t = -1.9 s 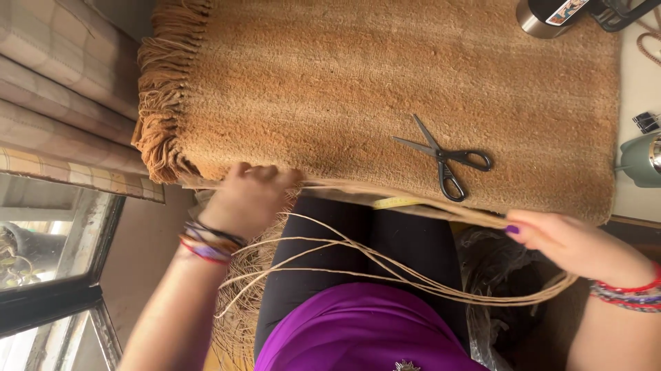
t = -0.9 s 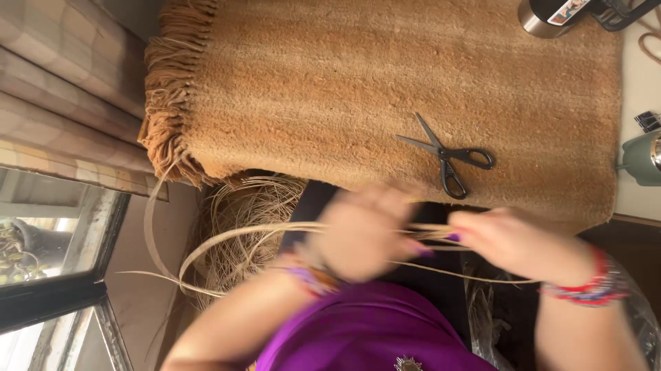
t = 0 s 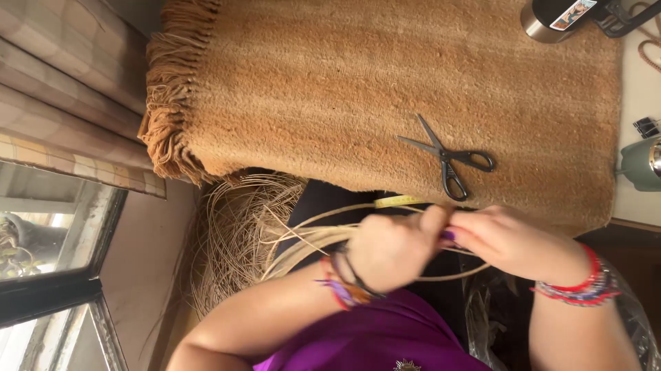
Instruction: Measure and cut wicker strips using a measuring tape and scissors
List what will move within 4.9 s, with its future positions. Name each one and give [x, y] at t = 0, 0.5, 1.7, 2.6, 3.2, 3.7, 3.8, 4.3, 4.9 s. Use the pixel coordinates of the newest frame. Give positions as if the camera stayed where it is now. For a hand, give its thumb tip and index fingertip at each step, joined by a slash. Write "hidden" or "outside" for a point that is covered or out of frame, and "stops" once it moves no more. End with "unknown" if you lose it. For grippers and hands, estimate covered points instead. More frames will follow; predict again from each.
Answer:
black-handled scissors: [446, 156] [446, 156] [446, 156] [446, 156] [446, 156] [446, 156] [446, 157] [469, 179] [418, 212]
bundle of wicker strips: [336, 235] [408, 204] [417, 205] [401, 203] [424, 230] [412, 205] [404, 201] [359, 178] [391, 207]
left hand: [454, 240]/[439, 216] [301, 206]/[303, 201] [336, 214]/[357, 193] [307, 202]/[323, 184] [419, 238]/[406, 227] [405, 215]/[396, 212] [396, 212]/[387, 211] [358, 189]/[357, 204] [386, 213]/[385, 226]
right hand: [452, 238]/[452, 238] [519, 239]/[519, 239] [485, 227]/[493, 230] [482, 231]/[493, 235] [446, 237]/[457, 238] [461, 177]/[469, 150] [459, 182]/[467, 147] [483, 206]/[487, 177] [415, 243]/[414, 243]

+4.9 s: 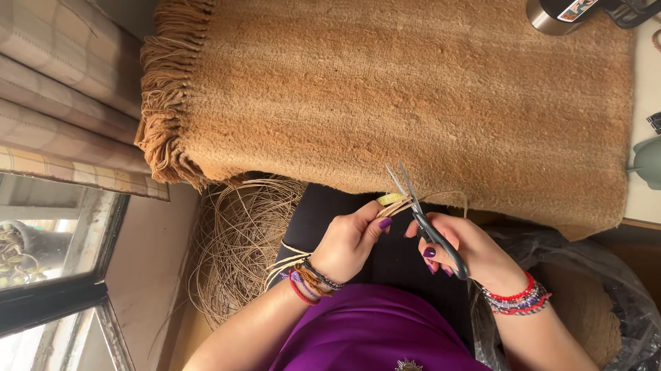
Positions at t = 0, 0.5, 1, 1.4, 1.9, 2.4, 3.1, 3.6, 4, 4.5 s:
black-handled scissors: [419, 214] [433, 218] [462, 146] [454, 134] stops
yellow measuring tape: [390, 198] [390, 198] [390, 198] [390, 198] [390, 198] [410, 209] [364, 263] [285, 255] [275, 232] [295, 227]
bundle of wicker strips: [393, 209] [407, 211] [394, 183] [390, 185] [323, 225] hidden hidden hidden hidden hidden
long wicker strip: [454, 196] [454, 211] [443, 245] [404, 205] [472, 225] [433, 227] [409, 236] [303, 237] [296, 227] [307, 221]
left hand: [387, 216]/[386, 229] [404, 218]/[400, 242] [390, 194]/[411, 193] [383, 200]/[406, 174] [397, 214]/[392, 190] [408, 221]/[400, 205] [321, 259]/[318, 258] [289, 245]/[286, 236] [289, 227]/[290, 218] [253, 203]/[258, 204]
right hand: [417, 247]/[416, 246] [440, 245]/[437, 255] [470, 180]/[475, 144] [411, 218]/[398, 220] [486, 251]/[475, 253] [448, 247]/[445, 246] [431, 253]/[428, 247] [319, 244]/[317, 248] [312, 235]/[312, 235] [350, 231]/[344, 228]

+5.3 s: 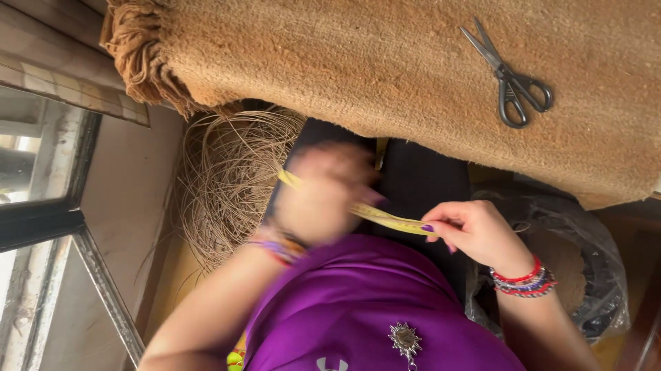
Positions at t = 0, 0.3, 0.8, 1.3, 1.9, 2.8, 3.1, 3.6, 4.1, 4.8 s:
yellow measuring tape: [390, 220] [408, 216] [390, 221] [435, 231] [399, 215] [401, 214] [432, 217] [333, 181] stops
long wicker strip: [393, 216] [410, 212] [388, 217] [432, 227] [393, 208] [392, 206] [447, 215] [465, 215] [431, 175] [399, 239]
left hand: [379, 197]/[373, 181] [392, 207]/[390, 203] [301, 194]/[304, 186] [421, 224]/[412, 228] [299, 184]/[300, 188] [304, 187]/[304, 187] [348, 193]/[361, 191] [467, 222]/[455, 226] [432, 181]/[447, 182] [438, 180]/[436, 171]
right hand: [428, 227]/[421, 231] [442, 223]/[431, 221] [487, 247]/[484, 252] [470, 238]/[458, 238] [489, 240]/[481, 242] [506, 244]/[495, 243] [539, 252]/[528, 248] [473, 225]/[468, 228] [447, 178]/[426, 177] [431, 191]/[419, 218]

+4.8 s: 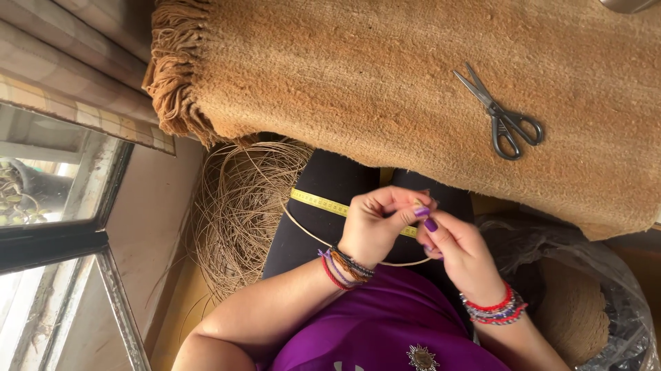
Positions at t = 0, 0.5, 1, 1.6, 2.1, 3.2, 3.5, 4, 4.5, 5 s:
yellow measuring tape: [328, 205] [328, 205] [328, 205] [328, 205] [328, 205] [328, 205] [384, 216] [410, 236] [424, 241] [418, 231]
long wicker strip: [398, 264] [386, 185] [424, 222] [308, 222] [399, 225] [357, 179] [313, 164] [361, 174] [371, 180] [371, 177]
left hand: [433, 207]/[432, 200] [260, 129]/[255, 123] [376, 230]/[398, 222] [408, 236]/[413, 229] [402, 249]/[410, 191] [332, 188]/[335, 159] [329, 209]/[326, 192] [332, 217]/[327, 221] [353, 225]/[358, 223] [354, 211]/[356, 207]
right hand: [428, 218]/[417, 244] [518, 244]/[502, 242] [469, 235]/[454, 235] [436, 234]/[430, 235] [411, 226]/[405, 227] [407, 193]/[400, 197] [405, 190]/[400, 190] [481, 227]/[470, 226] [486, 241]/[471, 240] [467, 229]/[458, 231]

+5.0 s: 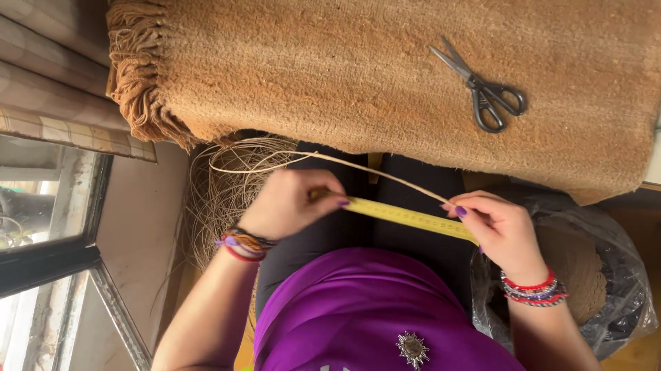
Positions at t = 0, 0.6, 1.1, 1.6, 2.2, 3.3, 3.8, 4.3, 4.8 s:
yellow measuring tape: [408, 217] [380, 213] [369, 210] [371, 190] [386, 214] [443, 227] [419, 218] [416, 215] [422, 208]
long wicker strip: [356, 166] [314, 160] [311, 160] [370, 188] [281, 213] [438, 227] [415, 217] [412, 214] [416, 210]
left hand: [340, 204]/[342, 199] [394, 211]/[387, 206] [383, 193]/[382, 197] [257, 151]/[257, 157] [399, 218]/[395, 194] [409, 222]/[414, 227] [378, 212]/[376, 210] [376, 206]/[367, 210] [387, 207]/[377, 210]
right hand: [458, 209]/[449, 212] [395, 199]/[388, 197] [386, 199]/[375, 191] [471, 223]/[463, 226] [417, 219]/[414, 222] [471, 236]/[462, 240] [456, 227]/[448, 229] [457, 226]/[448, 227] [458, 217]/[454, 211]

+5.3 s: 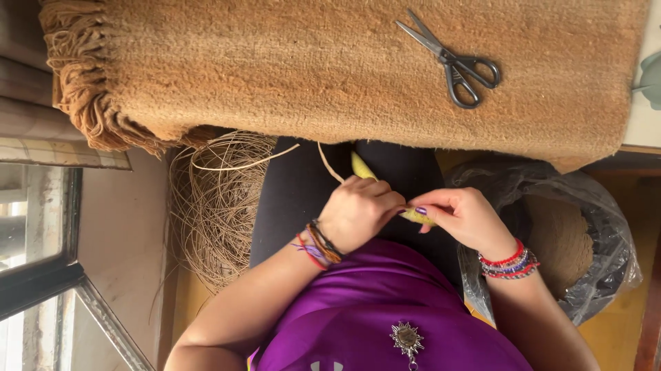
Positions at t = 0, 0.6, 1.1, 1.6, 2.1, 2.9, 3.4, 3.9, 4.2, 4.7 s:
black-handled scissors: [448, 59] [447, 57] [456, 186] [407, 191] [406, 198] [439, 72] stops
yellow measuring tape: [411, 214] [408, 149] [398, 146] [401, 159] stops
long wicker strip: [405, 207] [414, 153] [396, 147] [391, 176] [391, 184] [377, 161] [370, 158] [368, 169] [351, 158] [298, 221]
cut wicker strip: hidden hidden hidden hidden hidden [433, 154] [395, 169] [383, 182] [357, 156] [303, 207]
left hand: [402, 207]/[397, 205] [376, 165]/[377, 162] [364, 157]/[366, 156] [379, 181]/[382, 180] [384, 194]/[384, 209] [378, 174]/[382, 198] [389, 170]/[395, 159] [383, 175]/[386, 175] [220, 127]/[230, 124] [433, 234]/[428, 183]
right hand: [421, 211]/[409, 206] [463, 102]/[471, 55] [459, 213]/[445, 194] [397, 227]/[395, 202] [395, 233]/[397, 223] [416, 160]/[396, 120] [402, 188]/[392, 215] [395, 197]/[400, 230] [490, 194]/[471, 193] [435, 216]/[436, 221]

